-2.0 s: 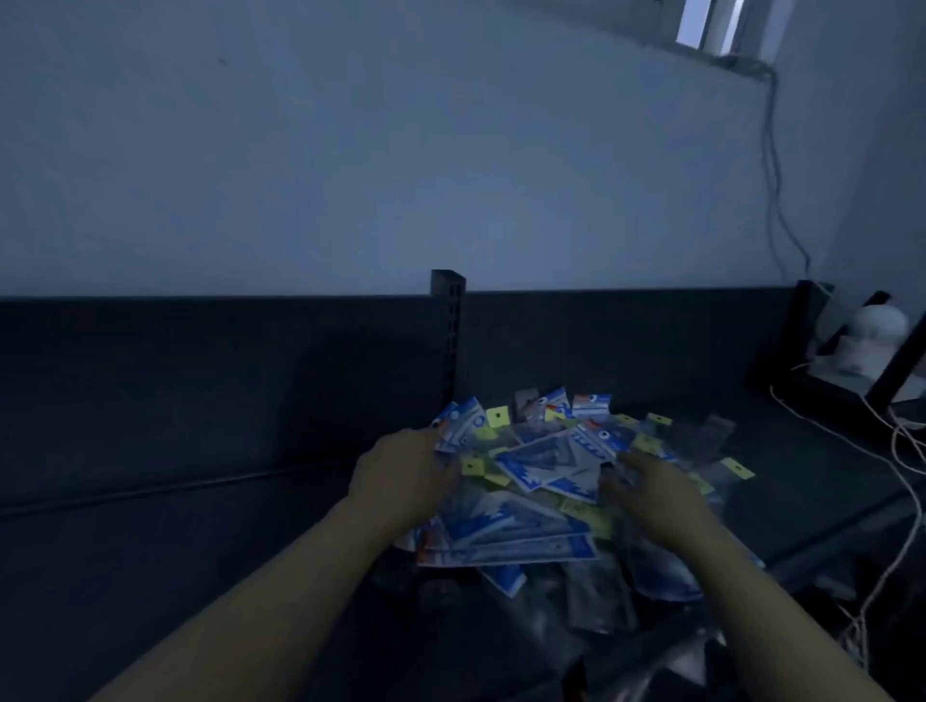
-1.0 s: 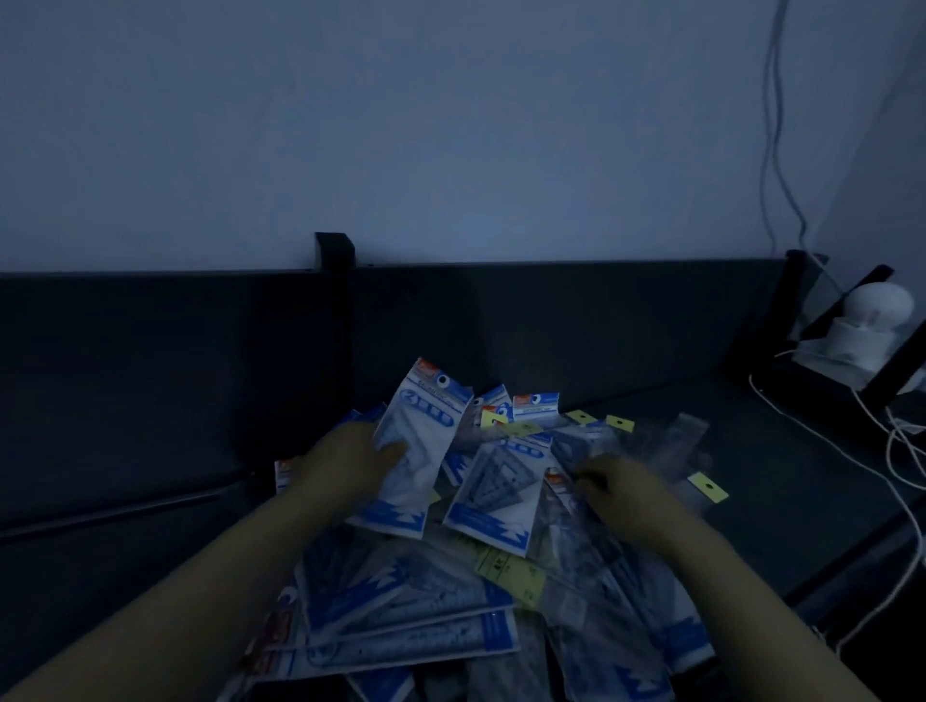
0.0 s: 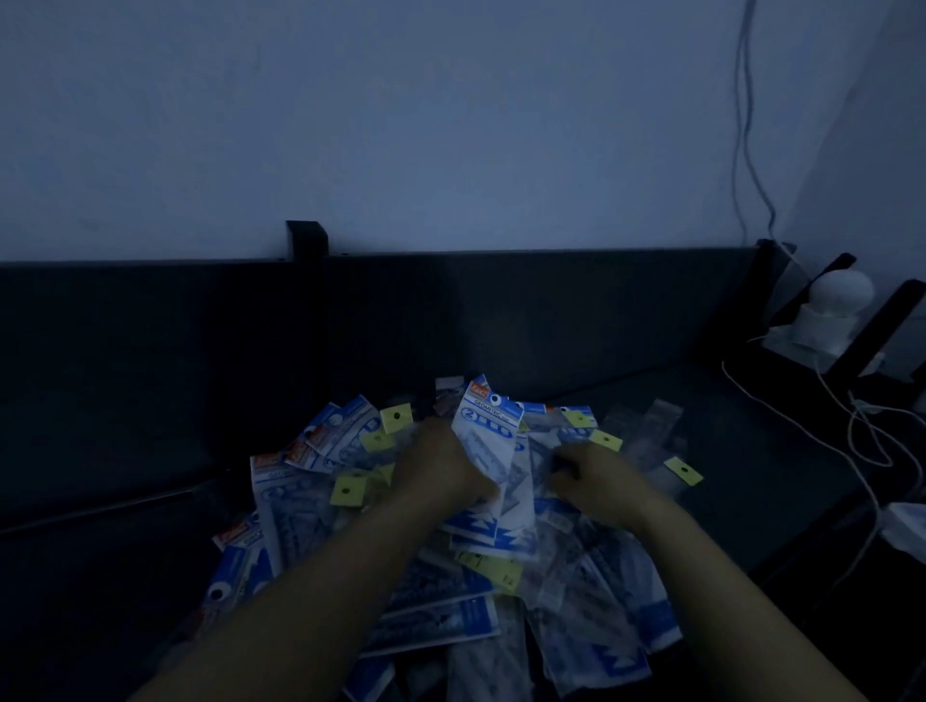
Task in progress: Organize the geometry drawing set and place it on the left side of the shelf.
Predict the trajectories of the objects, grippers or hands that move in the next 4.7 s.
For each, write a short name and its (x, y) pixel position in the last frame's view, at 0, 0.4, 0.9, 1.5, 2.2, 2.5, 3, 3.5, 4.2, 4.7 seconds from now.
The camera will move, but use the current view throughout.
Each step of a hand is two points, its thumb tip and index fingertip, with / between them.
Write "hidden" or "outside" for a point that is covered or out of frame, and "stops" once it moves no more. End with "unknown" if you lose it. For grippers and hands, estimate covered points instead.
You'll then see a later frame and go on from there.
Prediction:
blue and white geometry set packs: (489, 466) (483, 460) (462, 441) (193, 493) outside outside outside stops
bunch of clear rulers with yellow tags: hidden hidden hidden hidden hidden hidden hidden hidden (604, 480) (643, 502)
left hand: (495, 489)/(442, 428) (490, 486)/(443, 443) (454, 448)/(436, 431) (142, 526)/(131, 494) outside outside (126, 578)/(142, 515) (403, 455)/(377, 421) (410, 432)/(422, 435) (447, 481)/(431, 460)
right hand: (552, 477)/(555, 485) (532, 454)/(524, 432) (493, 412)/(497, 418) (216, 470)/(219, 467) outside outside (332, 547)/(363, 492) (503, 465)/(497, 440) (557, 501)/(583, 482) (633, 492)/(641, 475)

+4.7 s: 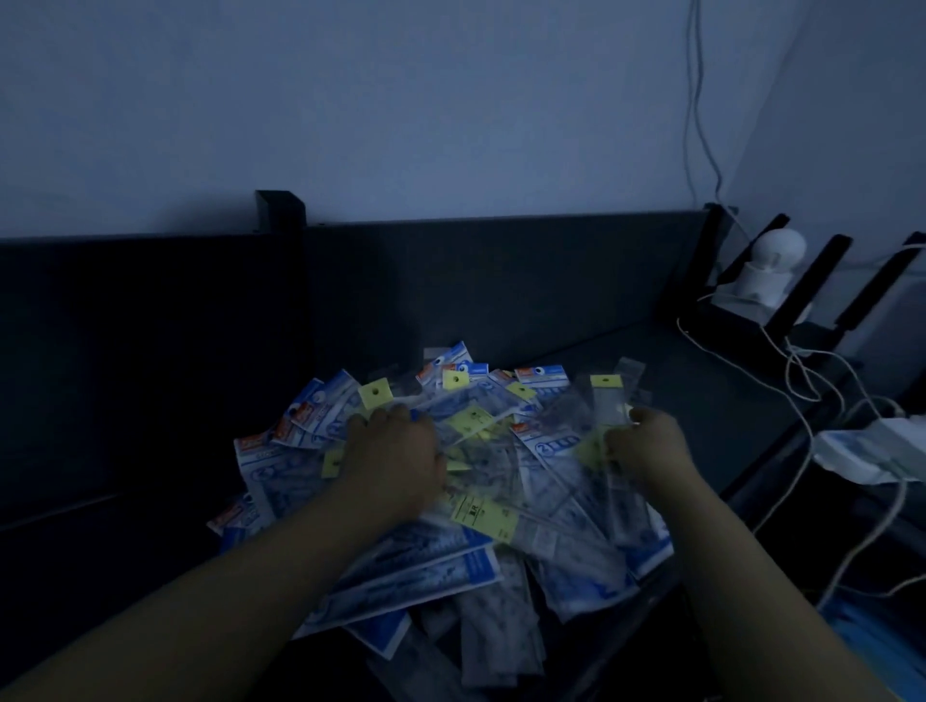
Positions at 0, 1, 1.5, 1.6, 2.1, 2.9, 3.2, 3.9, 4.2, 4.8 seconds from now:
bunch of clear rulers with yellow tags: (619, 449) (540, 462) (535, 369) (548, 375) (547, 392) (428, 434) (197, 557) hidden hidden hidden
left hand: (439, 446)/(421, 428) (551, 443)/(531, 435) (540, 388)/(524, 383) (545, 394)/(532, 391) (544, 395)/(545, 394) (414, 412)/(413, 404) (196, 514)/(209, 502) unknown
right hand: (611, 441)/(616, 425) (561, 447)/(557, 424) (580, 396)/(593, 401) (573, 393)/(588, 400) (568, 409)/(574, 409) (433, 408)/(442, 386) (229, 490)/(253, 468) unknown

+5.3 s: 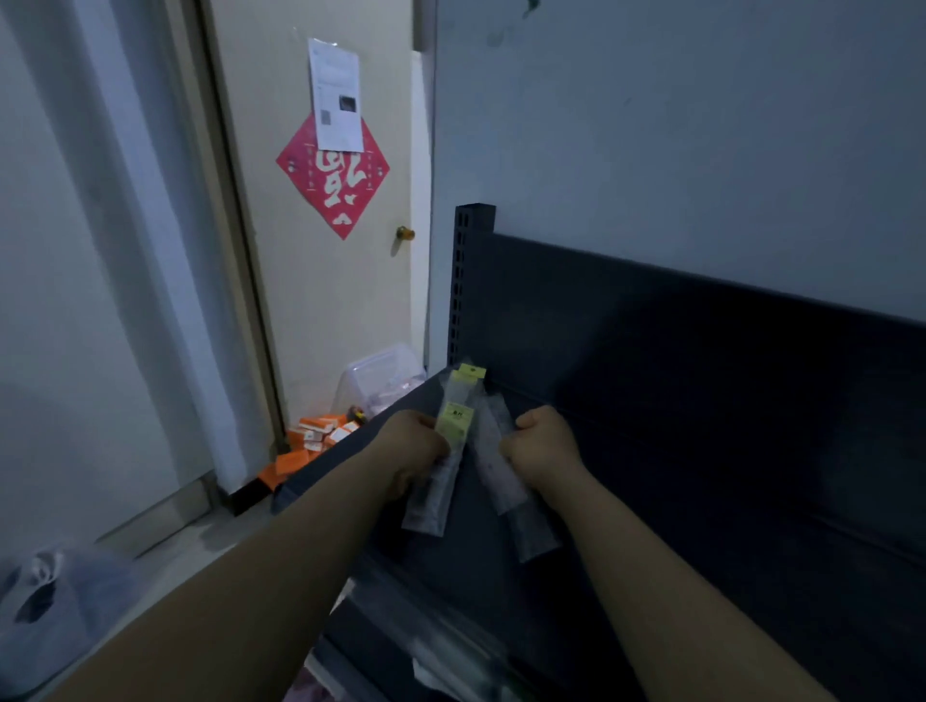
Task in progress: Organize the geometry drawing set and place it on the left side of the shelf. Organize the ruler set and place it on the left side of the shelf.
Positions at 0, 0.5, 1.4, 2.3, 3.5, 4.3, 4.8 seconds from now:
bunch of clear rulers with yellow tags: (470, 456) (462, 444) (620, 569) hidden hidden hidden hidden
left hand: (441, 452)/(452, 451) (463, 416)/(456, 403) outside unknown
right hand: (511, 448)/(520, 439) (510, 423)/(537, 393) outside unknown

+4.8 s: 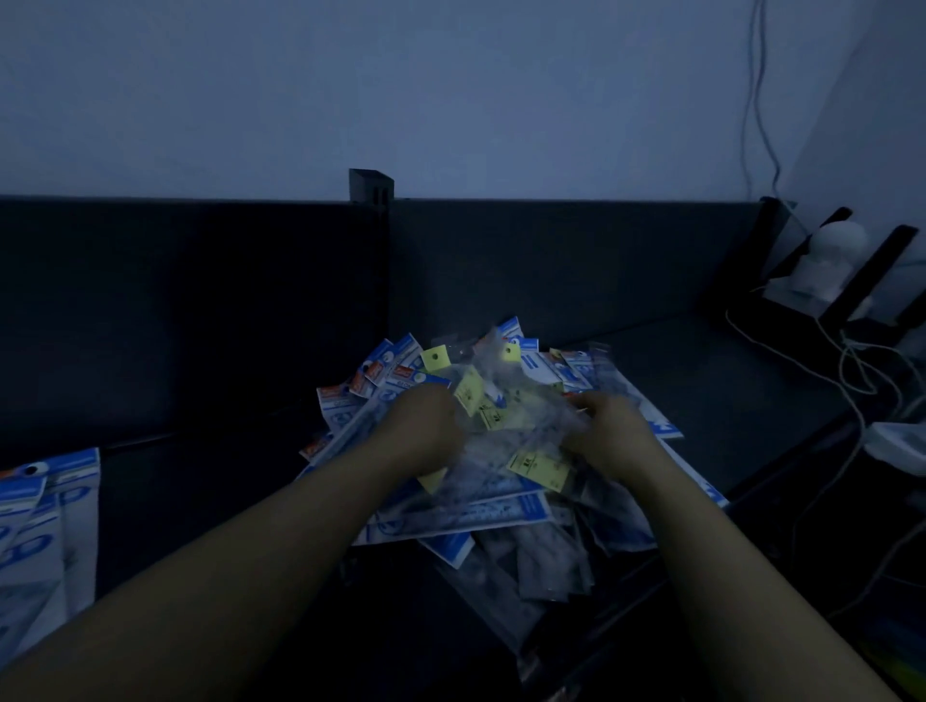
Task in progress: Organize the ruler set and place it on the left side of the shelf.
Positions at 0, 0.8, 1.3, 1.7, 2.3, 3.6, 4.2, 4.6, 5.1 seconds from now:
bunch of clear rulers with yellow tags: (503, 427) (477, 439) (556, 452) (611, 451) (563, 401) (522, 385) (360, 403) (25, 501) hidden
left hand: (457, 429)/(448, 439) (420, 424)/(406, 414) (402, 403)/(404, 399) (423, 401)/(421, 398) (484, 376)/(482, 359) (491, 384)/(480, 388) (341, 403)/(340, 411) outside/(2, 528) unknown
right hand: (564, 431)/(560, 402) (541, 494)/(571, 477) (595, 467)/(597, 454) (674, 470)/(696, 484) (599, 423)/(593, 418) (538, 408)/(536, 403) (385, 402)/(378, 403) (84, 500)/(81, 487) unknown

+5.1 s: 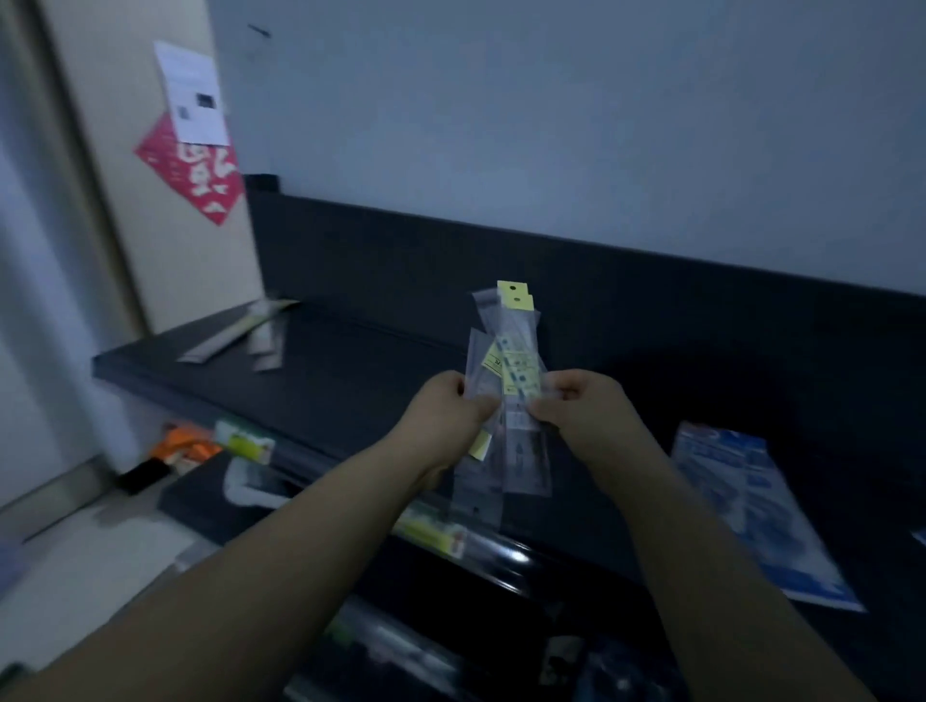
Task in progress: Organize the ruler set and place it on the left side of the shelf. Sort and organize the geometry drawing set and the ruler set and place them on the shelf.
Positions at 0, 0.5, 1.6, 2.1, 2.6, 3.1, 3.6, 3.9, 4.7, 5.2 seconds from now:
bunch of clear rulers with yellow tags: (503, 402) (288, 348) (261, 327) (259, 325) (259, 325) hidden hidden hidden hidden hidden
left hand: (497, 392)/(492, 402) (273, 346)/(265, 355) (244, 327)/(228, 328) (282, 303)/(284, 290) (367, 333)/(376, 318) (561, 411)/(566, 382) (785, 482)/(769, 463) (901, 490)/(874, 467) outside outside/(918, 492)
right hand: (530, 407)/(530, 400) (302, 352)/(312, 337) (273, 321)/(290, 330) (309, 311)/(328, 306) (392, 352)/(414, 334) (598, 455)/(614, 443) (848, 548)/(898, 521) outside outside outside

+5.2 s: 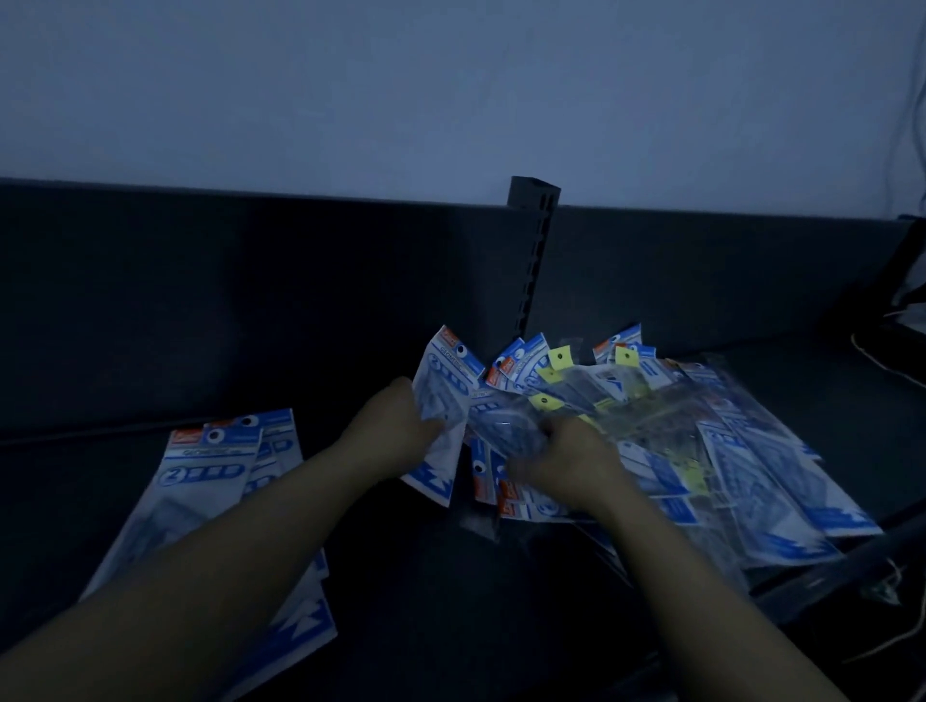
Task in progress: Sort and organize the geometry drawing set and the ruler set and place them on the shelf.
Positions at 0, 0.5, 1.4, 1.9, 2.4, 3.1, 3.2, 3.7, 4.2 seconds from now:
blue and white set square pack: (444, 412) (434, 410) (299, 495) (270, 448) stops
clear ruler packs with yellow tags: (600, 402) (600, 402) (600, 402) (600, 402) (623, 414) (532, 390) (527, 394) (498, 413) (503, 396)
clear sleeved ruler with yellow label: hidden hidden hidden hidden hidden (619, 417) (616, 418) (622, 403) (605, 399)
left hand: (440, 416)/(425, 405) (429, 408)/(428, 413) (267, 452)/(248, 425) (534, 422)/(515, 420) (632, 418)/(610, 420) (536, 387)/(528, 381) (531, 391)/(526, 381) (498, 421)/(495, 409) (501, 403)/(493, 394)
right hand: (503, 462)/(530, 448) (448, 452)/(482, 423) (344, 493)/(381, 435) (634, 445)/(632, 412) (656, 441)/(626, 441) (629, 422)/(659, 430) (629, 415)/(647, 427) (641, 416)/(646, 437) (623, 408)/(625, 420)

